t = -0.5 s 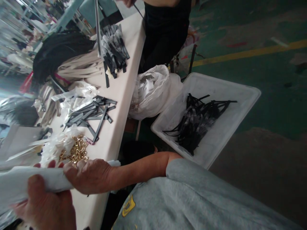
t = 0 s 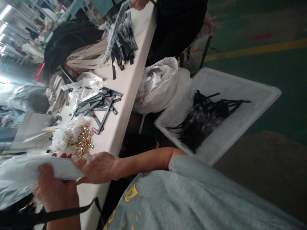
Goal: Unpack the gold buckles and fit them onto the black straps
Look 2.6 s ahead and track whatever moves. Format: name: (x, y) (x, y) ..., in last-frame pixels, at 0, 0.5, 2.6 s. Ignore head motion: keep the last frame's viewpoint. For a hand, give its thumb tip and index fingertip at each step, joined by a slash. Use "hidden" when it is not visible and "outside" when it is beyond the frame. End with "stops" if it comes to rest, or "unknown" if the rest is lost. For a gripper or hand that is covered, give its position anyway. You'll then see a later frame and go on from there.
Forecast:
folded white plastic bag: (50, 169) (52, 190) (93, 169)
right hand: (73, 181)/(72, 160) (79, 216)/(81, 197) (119, 179)/(108, 162)

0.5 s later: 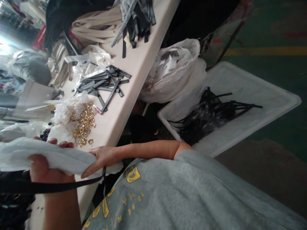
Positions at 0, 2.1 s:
folded white plastic bag: (55, 157) (95, 146)
left hand: (41, 155)/(40, 141) (58, 139)/(74, 122)
right hand: (80, 184)/(83, 168) (119, 158)/(111, 141)

